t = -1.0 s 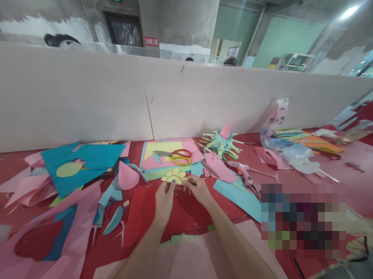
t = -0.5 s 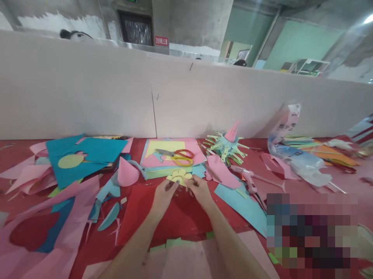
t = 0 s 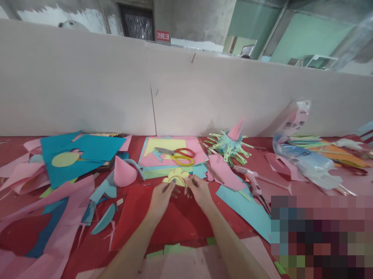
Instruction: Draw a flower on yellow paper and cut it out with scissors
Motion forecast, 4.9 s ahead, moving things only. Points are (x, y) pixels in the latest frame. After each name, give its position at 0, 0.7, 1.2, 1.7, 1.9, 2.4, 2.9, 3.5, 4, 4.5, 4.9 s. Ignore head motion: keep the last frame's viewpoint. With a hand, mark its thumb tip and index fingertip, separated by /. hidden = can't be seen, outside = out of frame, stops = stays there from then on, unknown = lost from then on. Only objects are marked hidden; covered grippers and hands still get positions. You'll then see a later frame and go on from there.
yellow paper flower: (177, 178) (179, 178) (179, 175) (180, 175) (180, 174) (181, 172) (179, 175) (181, 176) (183, 178) (185, 178) (188, 178)
left hand: (177, 180)/(178, 187) (179, 181)/(180, 186) (175, 177)/(179, 184) (170, 175)/(173, 181) (171, 176)/(173, 179) (170, 175)/(174, 182) (168, 175)/(171, 178) (177, 180)/(178, 178) (180, 182)/(181, 177) (181, 182)/(185, 190) (183, 183)/(184, 193)
right hand: (187, 177)/(188, 186) (184, 180)/(188, 185) (188, 176)/(189, 185) (190, 174)/(192, 182) (191, 173)/(192, 181) (192, 173)/(194, 184) (188, 176)/(190, 182) (191, 174)/(191, 181) (196, 173)/(188, 176) (189, 176)/(190, 182) (191, 176)/(190, 176)

